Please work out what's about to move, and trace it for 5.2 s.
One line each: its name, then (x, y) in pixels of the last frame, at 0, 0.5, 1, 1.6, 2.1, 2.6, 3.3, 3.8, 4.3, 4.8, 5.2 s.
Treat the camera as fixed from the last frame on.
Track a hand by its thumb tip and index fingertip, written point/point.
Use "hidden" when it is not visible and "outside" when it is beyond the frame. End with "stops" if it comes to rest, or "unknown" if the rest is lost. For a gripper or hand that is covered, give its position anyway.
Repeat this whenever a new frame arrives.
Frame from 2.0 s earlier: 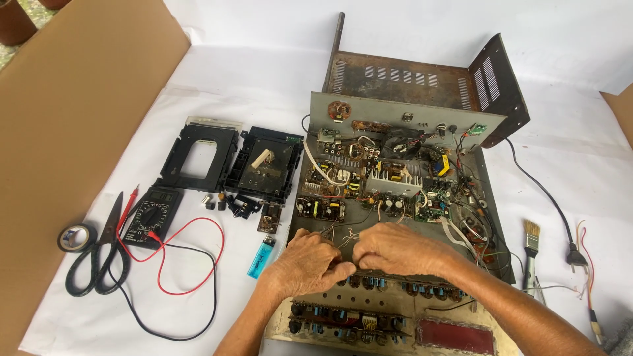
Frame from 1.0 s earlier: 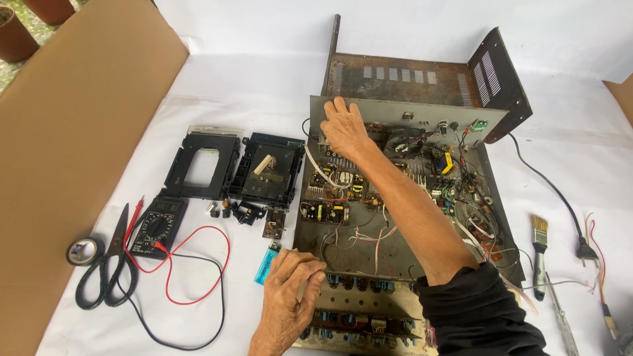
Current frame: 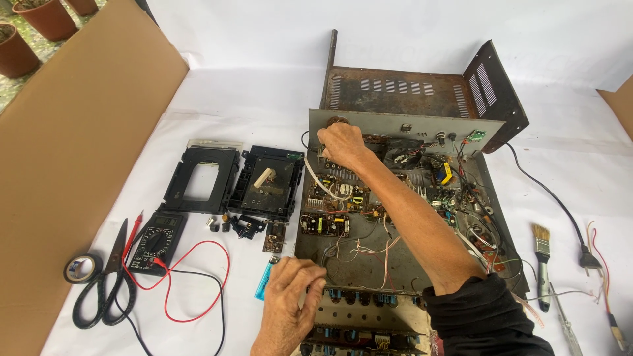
small green circuit board: hidden (338, 200) (355, 217) (329, 208) (336, 202) (335, 196) (383, 231) (378, 237) (377, 234) (386, 214) (394, 219)
clear-handled tester screwdriver: (565, 324) (565, 324) (565, 324) (565, 324) (580, 334) outside (461, 258) (497, 267) (462, 262) (479, 261) (486, 257)
left hand: (322, 278)/(323, 271) (339, 213)/(324, 185) (361, 227)/(354, 195) (320, 213)/(326, 193) (326, 206)/(334, 189) (327, 197)/(334, 181) (377, 230)/(394, 213) (368, 232)/(391, 219) (366, 224)/(390, 213) (377, 218)/(397, 199) (384, 224)/(401, 206)
right hand: (332, 148)/(331, 145) (338, 195)/(327, 185) (357, 228)/(354, 206) (571, 275)/(579, 243) (575, 336)/(589, 348) outside (455, 271)/(466, 257) (513, 289)/(499, 261) (467, 275)/(471, 255) (487, 277)/(489, 253) (503, 269)/(493, 247)

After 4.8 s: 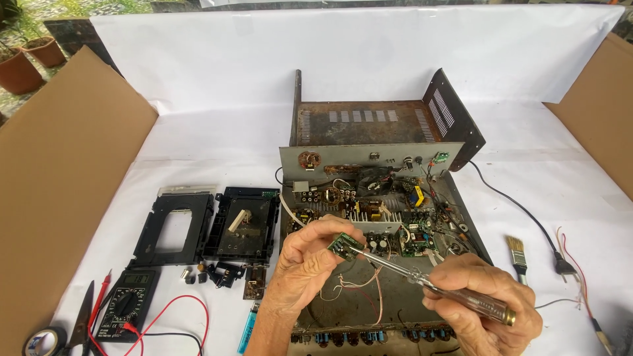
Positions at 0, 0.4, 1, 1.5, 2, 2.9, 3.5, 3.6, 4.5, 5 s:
small green circuit board: (345, 247) (355, 251) (355, 252) (359, 247) (357, 246) (349, 248) (343, 247) stops
clear-handled tester screwdriver: (432, 286) (440, 281) (433, 301) (440, 268) (427, 298) (437, 273) (431, 264) (430, 265) (437, 276) (432, 280)
left hand: (334, 254)/(353, 232) (343, 258)/(358, 238) (339, 259)/(351, 237) (351, 256)/(361, 234) (347, 254)/(359, 229) (338, 253)/(350, 228) (328, 253)/(343, 228) (326, 251)/(342, 228) (329, 252)/(338, 229) (326, 255)/(337, 232)
right hand: (443, 300)/(444, 275) (457, 291)/(449, 268) (443, 320)/(438, 293) (454, 271)/(447, 258) (430, 310)/(432, 293) (453, 273)/(446, 260) (454, 261)/(440, 252) (453, 263)/(437, 253) (454, 278)/(449, 263) (448, 283)/(443, 266)

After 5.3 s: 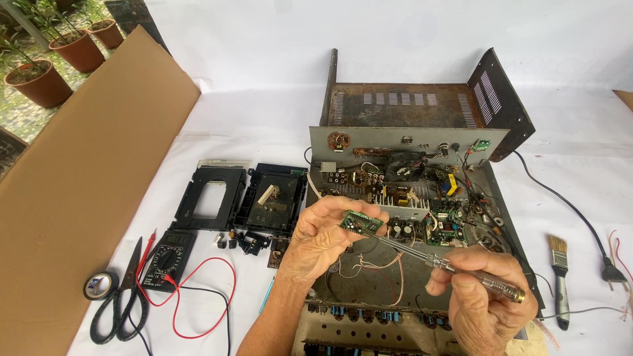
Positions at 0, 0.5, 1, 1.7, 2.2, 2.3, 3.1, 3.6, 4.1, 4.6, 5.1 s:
small green circuit board: (361, 223) (362, 227) (362, 228) (365, 229) (361, 221) (358, 220) (359, 211) (357, 210) (360, 213) stops
clear-handled tester screwdriver: (449, 267) (437, 277) (403, 293) (409, 294) (409, 288) (415, 292) (395, 282) (397, 284) (395, 284) (399, 281) (402, 280)
left hand: (344, 231)/(361, 209) (344, 232)/(360, 210) (345, 232)/(362, 209) (349, 231)/(366, 209) (347, 223)/(362, 202) (345, 224)/(357, 201) (349, 221)/(349, 197) (346, 219)/(345, 200) (352, 222)/(347, 206) stops
right hand: (467, 275)/(463, 257) (448, 291)/(447, 271) (395, 313)/(402, 296) (400, 316)/(410, 290) (403, 301)/(412, 285) (415, 307)/(419, 291) (395, 311)/(385, 283) (379, 297)/(383, 276) (377, 292)/(384, 272) (387, 292)/(389, 274) (392, 289)/(394, 269)

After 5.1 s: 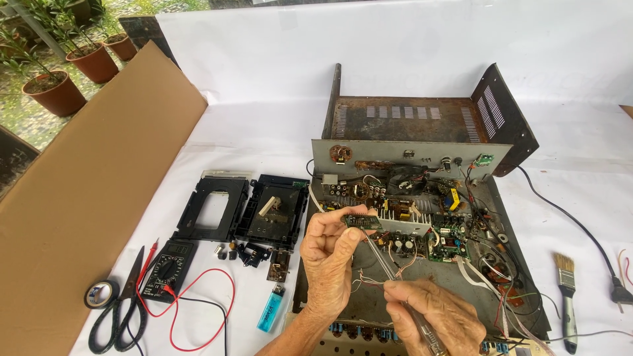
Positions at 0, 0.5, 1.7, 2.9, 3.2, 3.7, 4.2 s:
clear-handled tester screwdriver: (401, 292) (403, 293) (405, 295) (405, 293) (403, 295) (403, 294) (419, 290)
left hand: (355, 230)/(350, 215) (356, 231)/(350, 217) (363, 236)/(357, 216) (364, 237)/(359, 215) (361, 237)/(357, 215) (363, 239)/(359, 216) (363, 244)/(349, 222)
right hand: (391, 301)/(393, 280) (395, 302)/(396, 284) (395, 304)/(396, 287) (395, 302)/(396, 286) (398, 308)/(397, 291) (397, 309)/(397, 290) (422, 296)/(415, 285)

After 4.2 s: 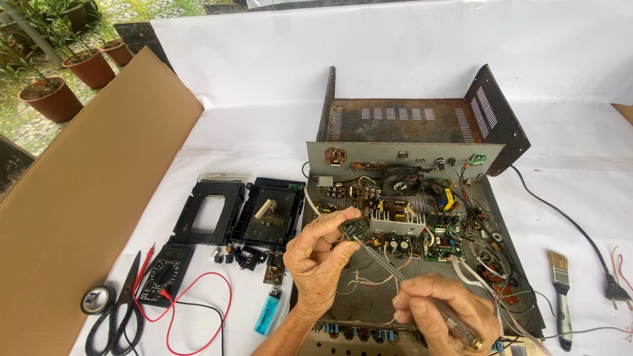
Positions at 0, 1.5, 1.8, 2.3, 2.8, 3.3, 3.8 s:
small green circuit board: (354, 228) (357, 229) (359, 237) (356, 247) (355, 248) (357, 256) (360, 258)
clear-handled tester screwdriver: (412, 289) (432, 289) (435, 284) (438, 281) (439, 279) (442, 286) (451, 279)
left hand: (357, 244)/(343, 222) (343, 227)/(358, 206) (345, 231)/(365, 215) (345, 236)/(372, 228) (347, 235)/(374, 233) (346, 241)/(375, 240) (350, 243)/(377, 241)
right hand: (415, 295)/(409, 284) (428, 292)/(424, 284) (436, 286)/(430, 276) (448, 277)/(438, 269) (440, 279)/(432, 263) (443, 288)/(445, 273) (456, 278)/(458, 265)

